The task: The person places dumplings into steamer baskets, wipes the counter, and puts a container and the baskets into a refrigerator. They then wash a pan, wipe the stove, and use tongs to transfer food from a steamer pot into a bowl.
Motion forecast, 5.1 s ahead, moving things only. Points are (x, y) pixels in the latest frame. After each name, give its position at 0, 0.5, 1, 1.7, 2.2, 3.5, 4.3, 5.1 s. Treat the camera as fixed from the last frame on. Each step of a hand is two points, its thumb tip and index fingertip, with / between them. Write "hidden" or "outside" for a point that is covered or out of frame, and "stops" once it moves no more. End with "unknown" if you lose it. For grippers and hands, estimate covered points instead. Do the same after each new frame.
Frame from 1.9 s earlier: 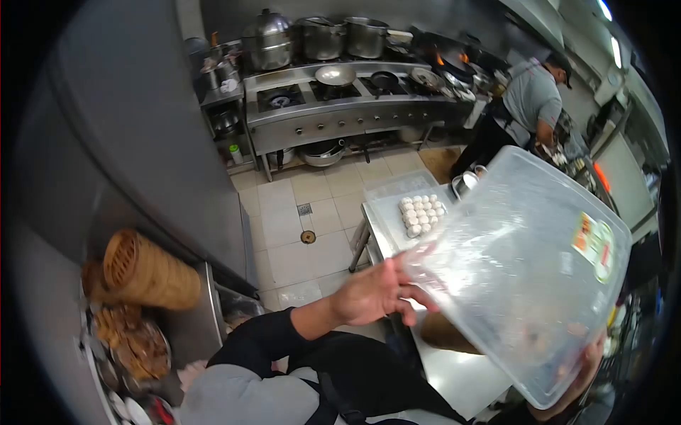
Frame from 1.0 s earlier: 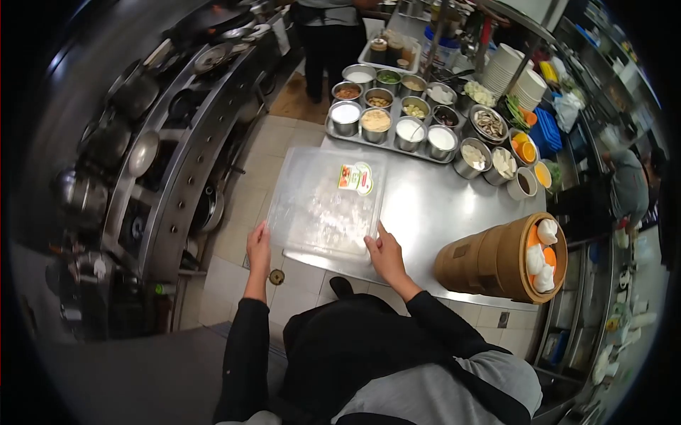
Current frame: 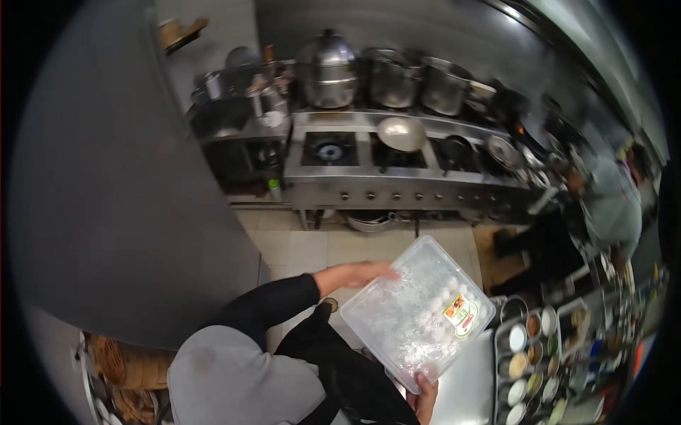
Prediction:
clear plastic lid with label: (418, 312) (341, 198) (307, 150) (291, 144) (174, 121) hidden hidden hidden
clear plastic container of dumplings: (418, 318) (321, 188) (302, 134) (314, 111) (239, 78) hidden hidden hidden
grey refrigerator door: (122, 202) (122, 202) (122, 202) (143, 304) outside outside outside hidden
left hand: (398, 274)/(402, 269) (321, 140)/(326, 161) (184, 97)/(162, 90) (329, 164)/(297, 168) outside outside outside outside
right hand: (420, 375)/(425, 360) (381, 251)/(378, 248) (353, 166)/(344, 163) (340, 122)/(322, 127) (244, 73)/(220, 93) (53, 136)/(45, 147) outside outside

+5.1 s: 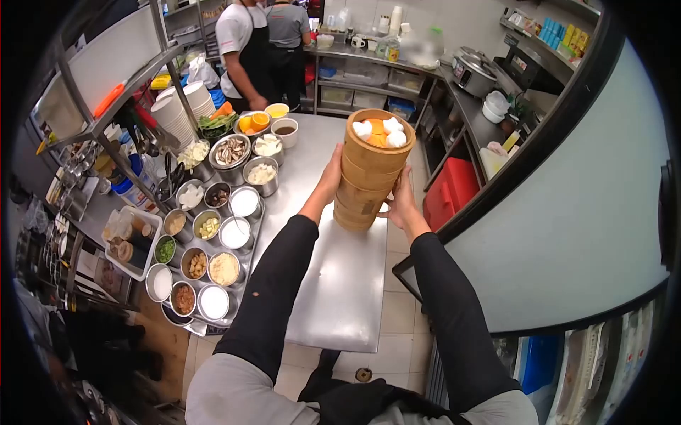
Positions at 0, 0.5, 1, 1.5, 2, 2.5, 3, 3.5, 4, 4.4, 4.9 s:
taller stack of bamboo steamer baskets: (375, 157) (349, 256) (410, 283) hidden hidden hidden hidden hidden hidden hidden hidden
shorter stack of bamboo steamer baskets: (358, 209) (358, 209) (358, 209) (358, 209) (358, 209) (358, 209) (358, 209) (358, 209) (344, 290) (443, 353) hidden
left hand: (338, 143)/(349, 146) (327, 313)/(312, 239) (367, 370)/(361, 257) unknown
right hand: (413, 164)/(394, 171) (355, 313)/(378, 246) (382, 360)/(430, 275) unknown

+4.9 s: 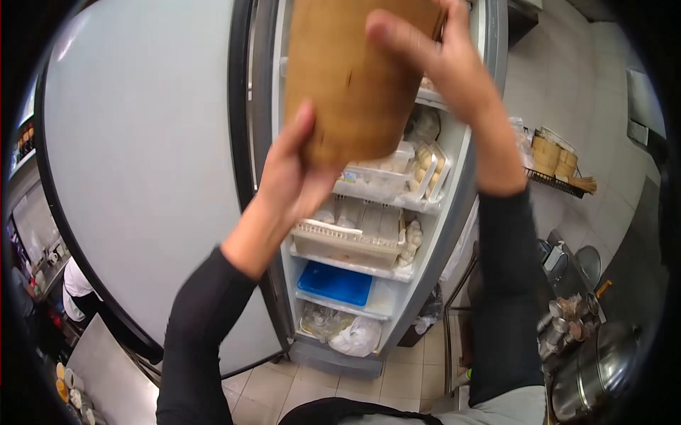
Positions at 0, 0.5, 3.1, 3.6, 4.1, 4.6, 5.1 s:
shorter stack of bamboo steamer baskets: (356, 74) (390, 28) hidden hidden hidden hidden hidden
grey refrigerator door: (144, 175) (144, 175) (144, 175) (196, 302) (278, 376) (390, 313) (492, 219)
left hand: (300, 104)/(335, 88) (375, 32)/(382, 46) (78, 256)/(72, 257) (83, 287)/(90, 278) (214, 378)/(220, 355) (449, 254)/(438, 245) (510, 331)/(515, 324)
right hand: (381, 26)/outside outside (363, 221)/(367, 208) outside outside outside unknown

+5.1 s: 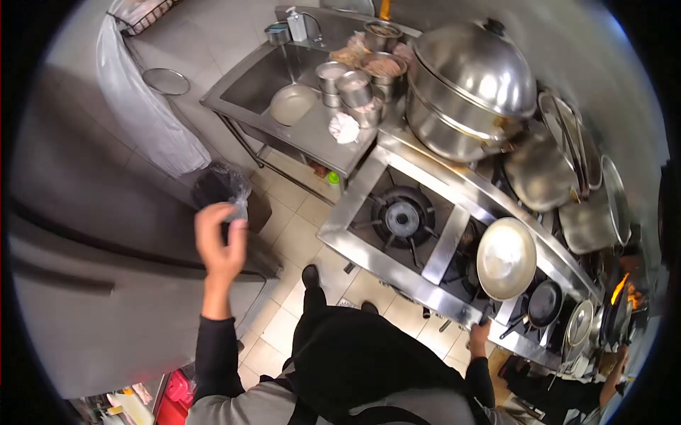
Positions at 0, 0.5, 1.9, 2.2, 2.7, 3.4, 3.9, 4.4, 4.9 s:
white cleaning cloth: (344, 127) (344, 127) (296, 68) (294, 38) (308, 44) (285, 67) (280, 74) (354, 227) (478, 316)
left hand: (237, 222)/(227, 212) (336, 203)/(342, 192) (298, 18)/(304, 18) (283, 27)/(289, 34) (305, 31)/(312, 35) (289, 54)/(290, 56) (280, 69)/(288, 79) (292, 111)/(296, 110) (299, 149)/(308, 145)
right hand: (474, 325)/(483, 316) (405, 244)/(411, 240) (293, 60)/(303, 55) (291, 33)/(296, 32) (300, 34)/(305, 31) (276, 66)/(280, 66) (270, 81)/(280, 68) (338, 216)/(355, 219) (470, 313)/(477, 315)

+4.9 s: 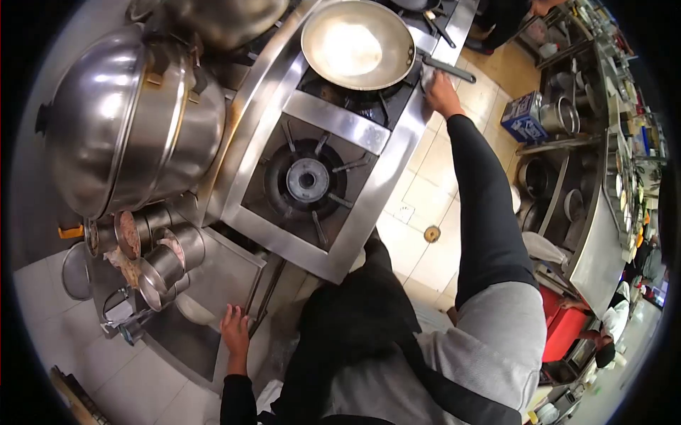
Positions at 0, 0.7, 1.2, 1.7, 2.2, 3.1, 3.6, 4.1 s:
white cleaning cloth: (429, 78) (299, 107) (283, 250) (382, 184) (380, 152) (338, 19) (397, 147) (349, 67)
silver frying pan: (358, 45) (358, 45) (358, 45) (358, 45) (358, 45) (343, 179) (280, 237) (281, 204)
left hand: (245, 318)/(238, 309) (245, 317)/(237, 309) (243, 319)/(237, 312) (240, 301)/(233, 294) (453, 67)/(453, 84) (464, 250)/(463, 256) (393, 261)/(394, 263) (375, 242)/(374, 247)
right hand: (427, 90)/(429, 80) (299, 119)/(290, 112) (291, 268)/(283, 265) (383, 185)/(382, 168) (398, 166)/(385, 154) (330, 31)/(323, 27) (395, 145)/(384, 149) (346, 60)/(344, 57)

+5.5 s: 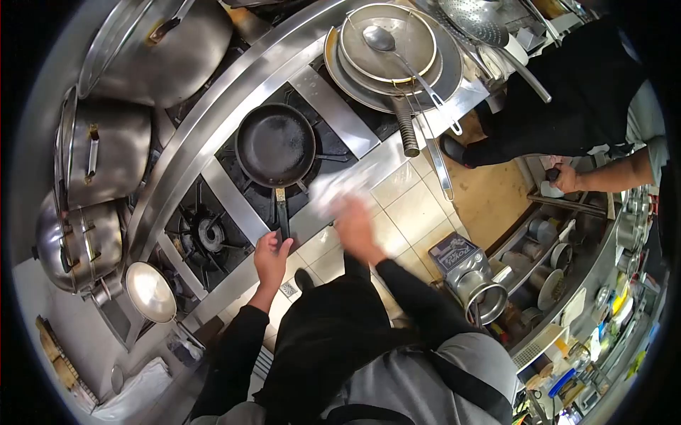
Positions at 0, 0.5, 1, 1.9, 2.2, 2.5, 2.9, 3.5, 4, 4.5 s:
white cleaning cloth: (337, 193) (357, 126) (202, 169) (161, 157) (225, 179) (295, 203) (322, 207) (440, 226) (389, 259) (308, 302)
small black frying pan: (276, 146) (272, 149) (173, 251) (134, 299) (134, 273) (168, 230) (192, 208) (263, 158) (268, 153) (268, 153)
left hand: (289, 243)/(276, 235) (278, 237)/(273, 234) (222, 333)/(219, 329) (192, 352)/(189, 351) (176, 337)/(171, 329) (192, 311)/(189, 302) (216, 298)/(212, 297) (278, 248)/(275, 239) (222, 305)/(208, 307) (200, 333)/(198, 334)
right hand: (349, 211)/(343, 199) (352, 141)/(346, 125) (200, 183)/(198, 179) (168, 174)/(160, 167) (178, 274)/(174, 268) (314, 228)/(306, 215) (349, 217)/(337, 210) (451, 230)/(451, 224) (423, 256)/(424, 257) (317, 302)/(319, 297)

